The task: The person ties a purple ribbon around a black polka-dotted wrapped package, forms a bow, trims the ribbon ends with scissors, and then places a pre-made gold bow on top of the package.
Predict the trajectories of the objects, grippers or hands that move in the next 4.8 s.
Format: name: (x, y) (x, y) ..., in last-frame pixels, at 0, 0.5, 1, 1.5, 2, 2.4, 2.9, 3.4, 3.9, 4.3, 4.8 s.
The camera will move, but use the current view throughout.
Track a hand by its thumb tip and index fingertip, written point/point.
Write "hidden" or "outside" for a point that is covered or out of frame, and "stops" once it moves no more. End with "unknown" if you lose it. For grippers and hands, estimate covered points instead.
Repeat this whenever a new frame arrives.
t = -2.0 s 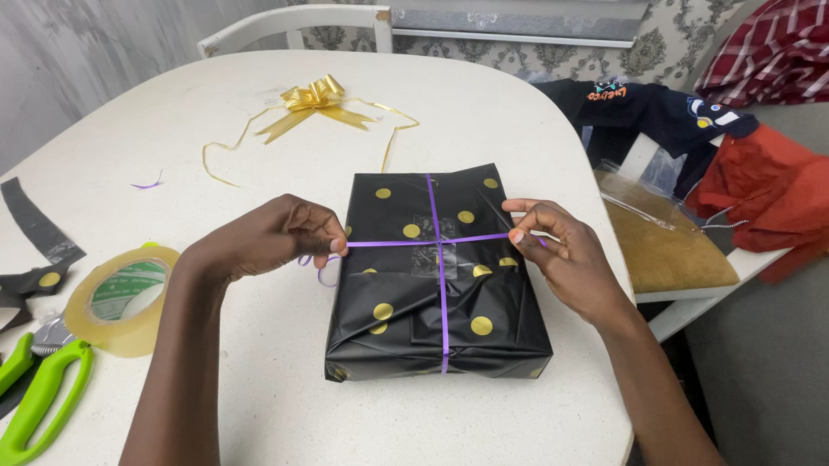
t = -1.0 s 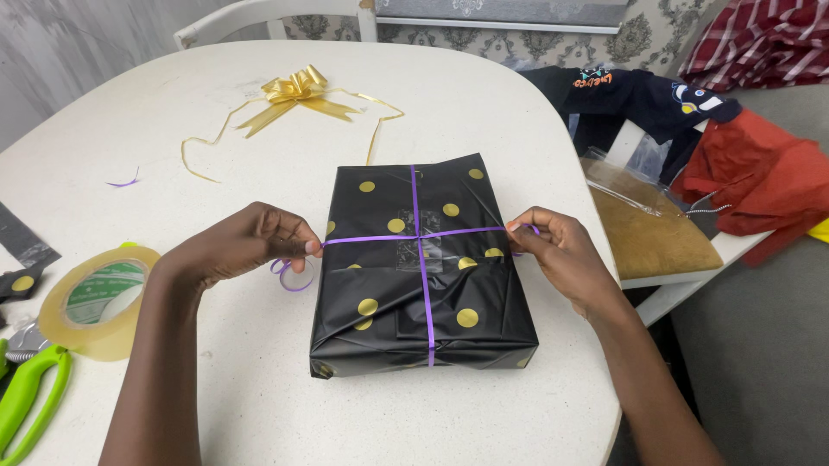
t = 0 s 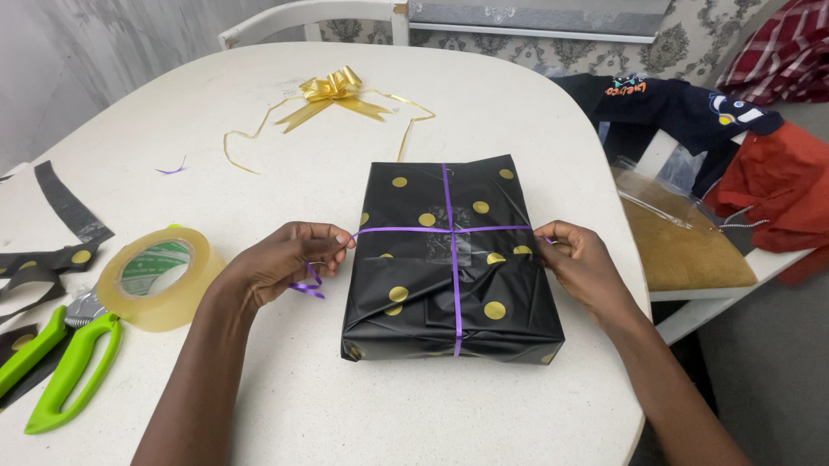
black polka-dot wrapped package: (452, 259) (452, 259) (452, 259) (452, 259) (452, 259) (455, 261) (458, 244) (450, 219) (453, 225) (453, 211) (437, 330)
long purple ribbon: (452, 232) (454, 231) (451, 230) (454, 232) (455, 232) (458, 231) (465, 227) (457, 239) (451, 248) (447, 282) (442, 305)
left hand: (347, 247)/(348, 252) (359, 246)/(357, 252) (307, 252)/(294, 261) (345, 264)/(323, 269) (352, 259)/(352, 267) (356, 255)/(362, 262) (367, 242)/(371, 250) (346, 216)/(352, 216) (356, 222)/(359, 210) (339, 198)/(340, 196) (302, 269)/(293, 270)
right hand: (530, 239)/(522, 248) (533, 251)/(527, 238) (536, 254)/(532, 240) (534, 253)/(530, 241) (532, 254)/(528, 241) (526, 259)/(517, 254) (523, 244)/(513, 229) (526, 226)/(525, 205) (544, 219)/(541, 210) (552, 222)/(571, 190) (524, 277)/(538, 279)

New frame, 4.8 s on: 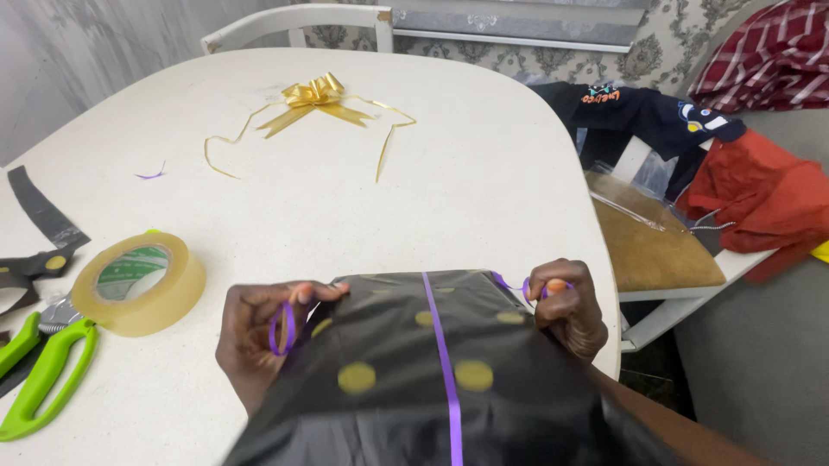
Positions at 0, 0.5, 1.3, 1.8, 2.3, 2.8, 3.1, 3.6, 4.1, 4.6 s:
black polka-dot wrapped package: (434, 373) (435, 333) (445, 328) stops
long purple ribbon: (440, 343) (428, 303) (428, 273) (435, 278) (433, 273) (445, 285) (446, 295) (448, 294) (448, 291) (445, 288)
left hand: (301, 304)/(293, 304) (350, 291)/(345, 277) (415, 269)/(432, 261) (430, 272)/(446, 266) (423, 271)/(445, 259) (446, 279)/(461, 288) (448, 283)/(462, 291) (446, 282)/(460, 287) (447, 281)/(462, 288) (444, 281)/(460, 278)
right hand: (524, 314)/(538, 316) (491, 256)/(481, 255) (434, 249)/(419, 242) (428, 254)/(408, 239) (445, 250)/(426, 232) (456, 236)/(436, 215) (469, 214)/(448, 215) (493, 244)/(485, 238) (488, 210)/(497, 195) (359, 243)/(347, 223)

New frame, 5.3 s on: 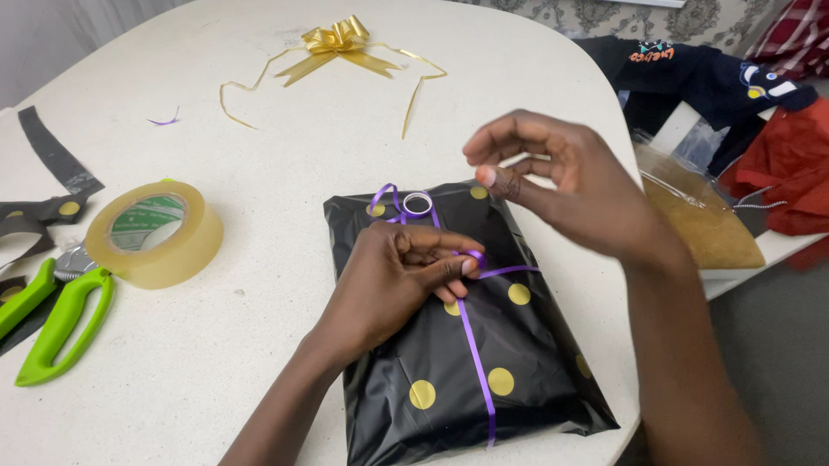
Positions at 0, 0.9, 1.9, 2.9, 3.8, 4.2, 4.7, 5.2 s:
long purple ribbon: (471, 264) (472, 251) (454, 256) (455, 263) (447, 262) (447, 261) (449, 267) (448, 268)
left hand: (470, 261)/(479, 248) (464, 243)/(467, 239) (446, 262)/(444, 247) (440, 264)/(436, 242) (356, 224)/(358, 212) (438, 244)/(448, 230) (442, 274)/(440, 260) (440, 282)/(435, 269)
right hand: (480, 188)/(471, 160) (500, 235)/(475, 249) (515, 204)/(495, 227) (447, 289)/(453, 249) (453, 267)/(453, 261) (453, 266)/(450, 254) (455, 269)/(449, 254) (454, 244)/(454, 243)

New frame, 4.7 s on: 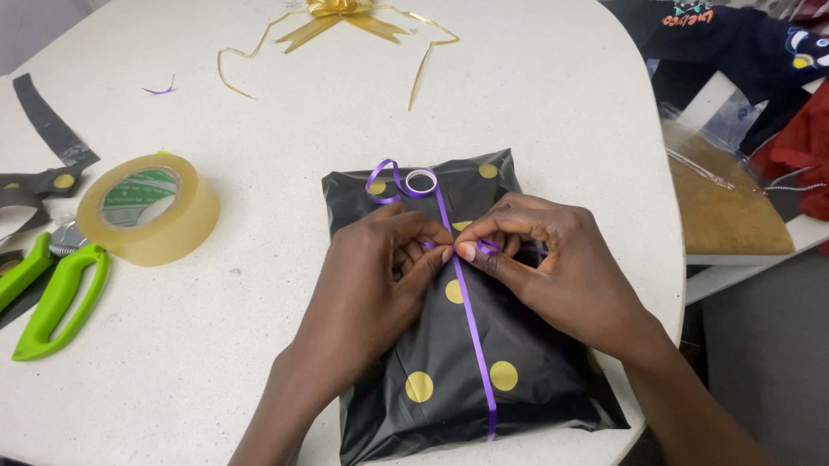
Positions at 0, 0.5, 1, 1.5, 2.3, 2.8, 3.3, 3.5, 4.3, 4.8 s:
right hand: (461, 256)/(455, 240) (460, 229)/(461, 228) (455, 237)/(455, 185) (478, 233)/(481, 210) (460, 270)/(464, 248) (447, 275)/(450, 275) (468, 238)/(460, 252) (472, 238)/(462, 252) (479, 230)/(476, 248) (478, 244)/(484, 259)

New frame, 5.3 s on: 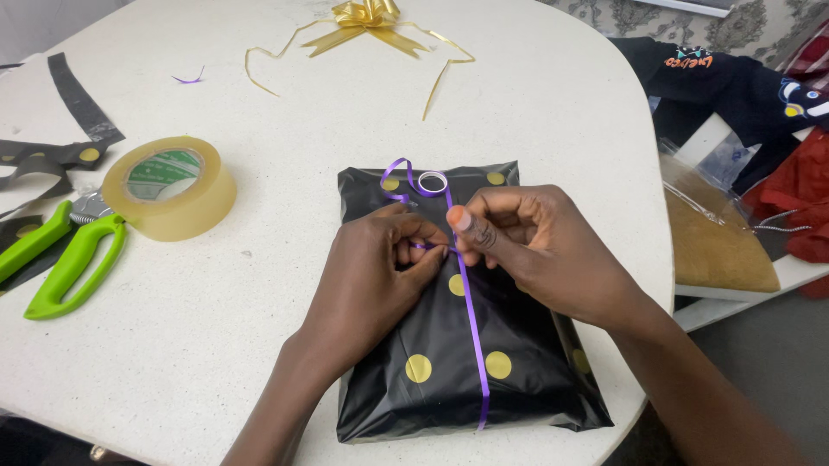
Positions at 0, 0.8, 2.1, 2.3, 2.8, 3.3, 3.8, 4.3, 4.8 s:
long purple ribbon: (459, 254) (459, 252) (460, 262) (461, 263) (455, 262) (446, 256) (443, 233) stops
left hand: (440, 259)/(441, 248) (443, 259)/(437, 253) (435, 258)/(427, 255) (425, 260)/(418, 260) (443, 261)/(428, 263) (430, 249)/(425, 263) (423, 225)/(436, 236) (425, 227)/(436, 231) (427, 239)/(434, 230)
right hand: (452, 222)/(457, 253) (461, 243)/(504, 263) (464, 275)/(477, 276) (466, 276)/(482, 282) (455, 268)/(453, 271) (448, 250)/(446, 259) (454, 234)/(441, 236) (458, 237)/(442, 227) (454, 239)/(443, 228)

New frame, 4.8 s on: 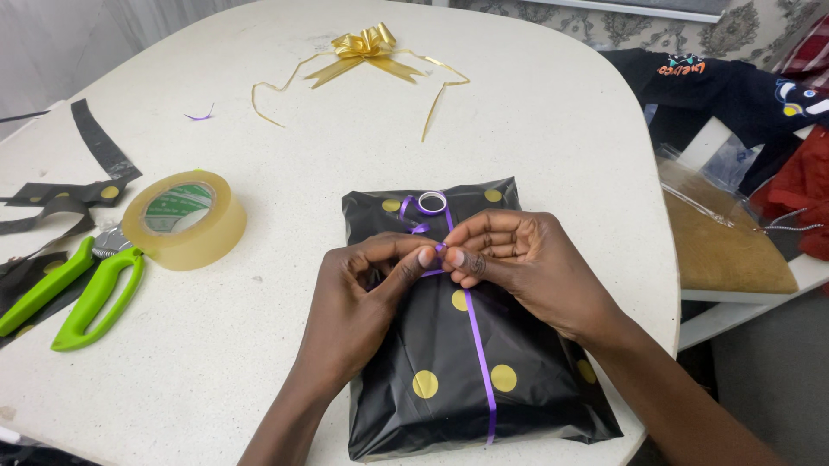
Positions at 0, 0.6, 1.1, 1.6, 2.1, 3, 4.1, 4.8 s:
long purple ribbon: (440, 254) (448, 257) (447, 259) (455, 259) (454, 261) (465, 281) (460, 275) (457, 273)
left hand: (429, 260)/(437, 250) (435, 270)/(443, 253) (435, 271)/(440, 254) (437, 264)/(444, 247) (443, 259)/(435, 242) (423, 278)/(407, 271) (430, 271)/(432, 257) (415, 267)/(414, 251)
right hand: (456, 258)/(446, 247) (454, 256)/(443, 247) (453, 258)/(444, 250) (453, 259)/(439, 246) (456, 259)/(442, 245) (549, 198)/(488, 253) (459, 283)/(472, 292) (453, 286)/(465, 285)

